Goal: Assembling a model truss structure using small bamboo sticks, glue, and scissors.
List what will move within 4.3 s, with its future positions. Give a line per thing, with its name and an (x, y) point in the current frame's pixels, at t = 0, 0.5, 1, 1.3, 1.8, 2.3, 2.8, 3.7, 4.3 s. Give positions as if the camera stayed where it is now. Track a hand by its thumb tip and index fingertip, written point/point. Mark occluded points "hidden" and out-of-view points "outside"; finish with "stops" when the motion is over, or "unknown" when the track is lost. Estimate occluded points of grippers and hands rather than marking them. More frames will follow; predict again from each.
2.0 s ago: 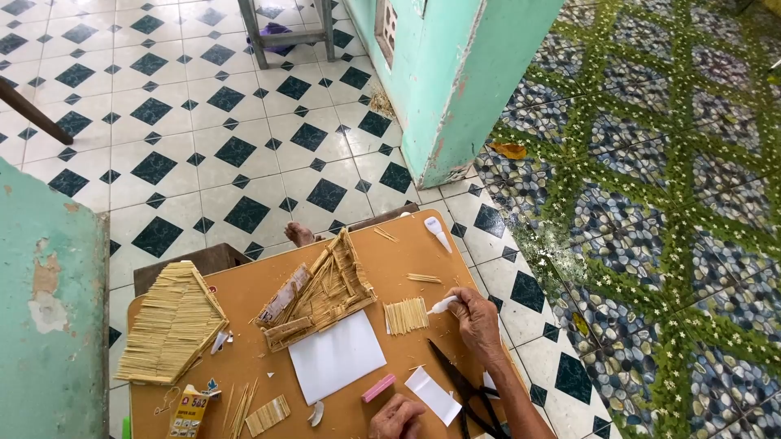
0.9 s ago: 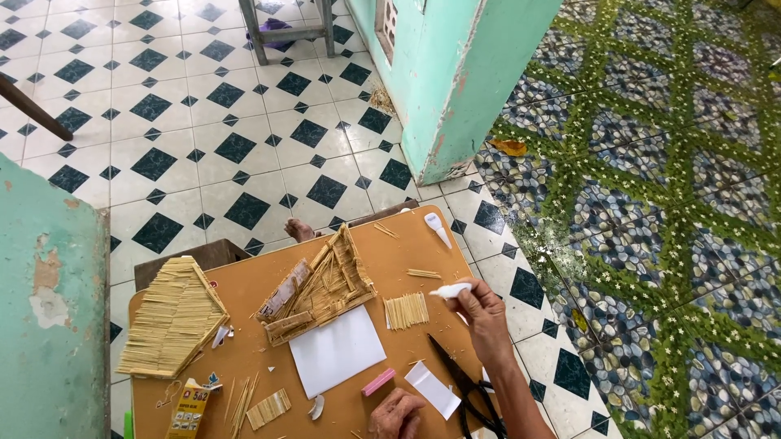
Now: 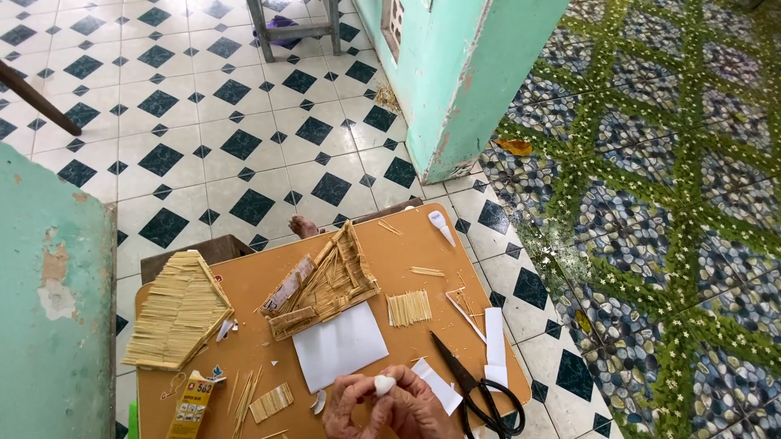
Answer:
small white glue bottle: (383, 384) (375, 403) (387, 417) (393, 414) (395, 414) (395, 414) (395, 415) (395, 417) (419, 349)
left hand: (389, 394)/(380, 381) (382, 408)/(379, 394) (389, 410)/(392, 413) (390, 414)/(392, 407) (399, 410)/(395, 404) (396, 409)/(394, 403) (389, 432)/(390, 405) (382, 411)/(392, 414) (407, 418)/(407, 403)
right hand: (391, 386)/(385, 378) (379, 405)/(379, 399) (400, 405)/(395, 403) (459, 302)/(459, 299) (429, 273)/(433, 268) (429, 271)/(433, 268) (443, 310)/(439, 301) (416, 398)/(402, 398) (429, 353)/(427, 345)

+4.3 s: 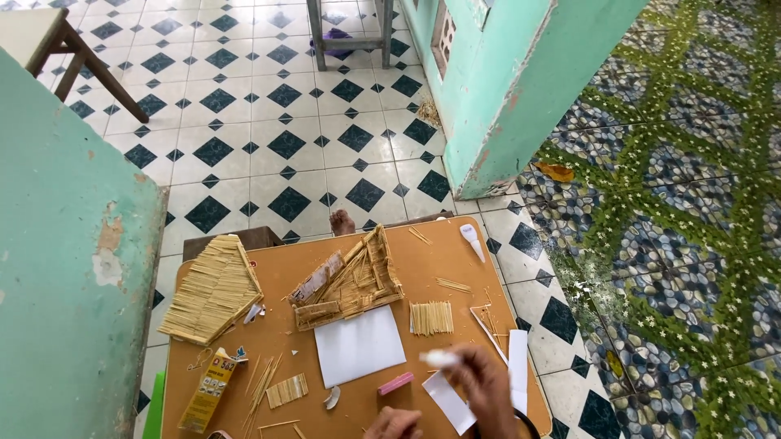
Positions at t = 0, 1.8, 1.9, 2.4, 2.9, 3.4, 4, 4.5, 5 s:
small white glue bottle: (441, 359) (430, 311) (430, 311) (429, 310) (429, 310) (428, 310) (430, 308) (431, 306) (437, 307)
right hand: (450, 365)/(449, 356) (439, 307)/(438, 302) (440, 305)/(436, 301) (438, 306)/(435, 302) (437, 305)/(433, 301) (435, 303)/(433, 301) (438, 302)/(434, 300) (441, 305)/(438, 298) (447, 302)/(443, 297)

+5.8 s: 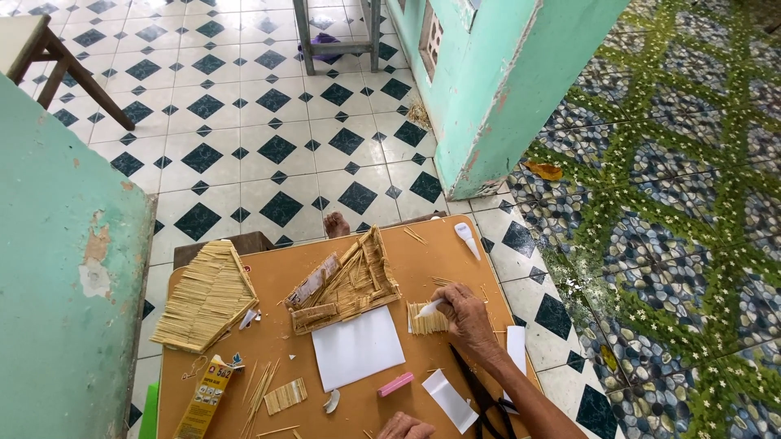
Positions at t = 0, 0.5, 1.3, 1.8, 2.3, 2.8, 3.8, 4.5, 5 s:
small white glue bottle: (430, 309) (430, 308) (430, 308) (434, 306) (465, 326) (380, 383) (255, 336) stops
left hand: (430, 434)/(435, 427) outside/(436, 428) (435, 436)/(436, 425) (430, 430)/(435, 425) (416, 414)/(407, 430) (386, 391)/(375, 377) (263, 344)/(248, 330) (267, 349)/(235, 327) (326, 405)/(323, 395)
right hand: (439, 304)/(434, 298) (441, 305)/(435, 300) (441, 304)/(436, 297) (445, 303)/(441, 296) (467, 338)/(465, 321) (389, 392)/(386, 380) (399, 404)/(394, 402) (406, 402)/(403, 396) (440, 383)/(434, 376)

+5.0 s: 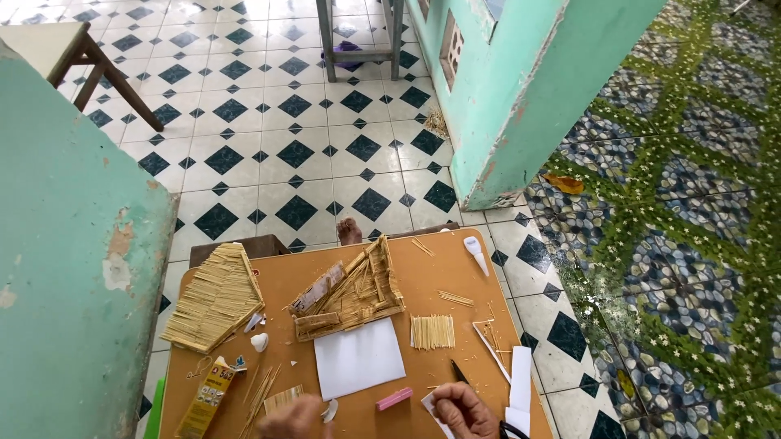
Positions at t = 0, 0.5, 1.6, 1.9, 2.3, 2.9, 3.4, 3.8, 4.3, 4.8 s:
left hand: (326, 417)/(324, 406) (298, 426)/outside (263, 322)/(260, 321) (251, 324)/(249, 323) (257, 318)/(254, 322) (212, 312)/(214, 317) (254, 351)/(234, 344) (259, 359)/(251, 361) (260, 348)/(257, 350) (259, 351)/(257, 355)
right hand: (441, 402)/(436, 394) (444, 403)/(439, 398) (480, 354)/(477, 346) (345, 313)/(337, 311) (281, 289)/(276, 290) (216, 297)/(215, 302) (240, 342)/(230, 341) (245, 353)/(235, 342) (252, 354)/(245, 341) (247, 351)/(247, 343)

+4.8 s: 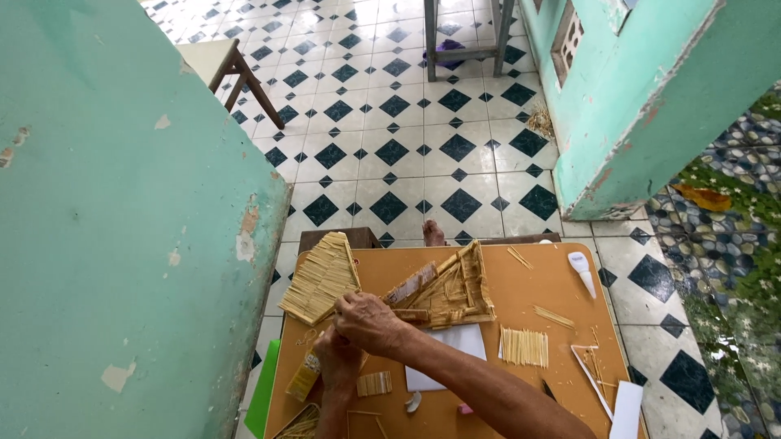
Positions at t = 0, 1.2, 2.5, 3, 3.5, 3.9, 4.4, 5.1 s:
thin bamboo stick: hidden hidden hidden hidden hidden hidden (341, 375) (388, 385)
left hand: (352, 331)/(351, 334) (358, 338)/(346, 325) (352, 387)/(335, 368) (345, 381)/(340, 380) (339, 380)/(339, 375) (345, 384)/(342, 373) (333, 380)/(319, 360) (383, 376)/(386, 373)
right hand: (344, 328)/(344, 322) (362, 314)/(346, 303) (381, 392)/(378, 384) (366, 376)/(364, 368) (350, 365)/(351, 359) (353, 366)/(355, 362) (358, 378)/(356, 372) (389, 394)/(392, 394)

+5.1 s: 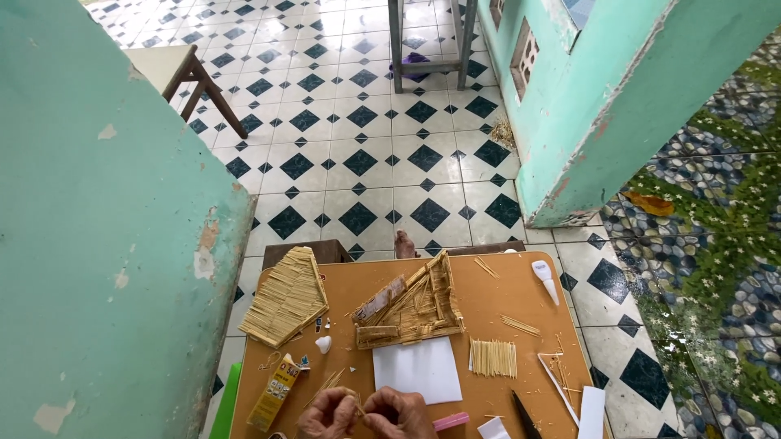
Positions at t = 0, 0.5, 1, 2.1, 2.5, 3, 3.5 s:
thin bamboo stick: (359, 407) (377, 401) (382, 394) (305, 406) (323, 407) (334, 382) (358, 374)
left hand: (353, 398)/(357, 395) (371, 393)/(376, 386) (387, 394)/(386, 394) (308, 411)/(306, 408) (348, 418)/(348, 422) (321, 400)/(319, 390) (367, 389)/(372, 385)
right hand: (360, 417)/(363, 417) (381, 415)/(380, 413) (388, 417)/(389, 419) (343, 413)/(346, 405) (346, 410)/(343, 412) (353, 377)/(353, 380) (368, 370)/(362, 371)

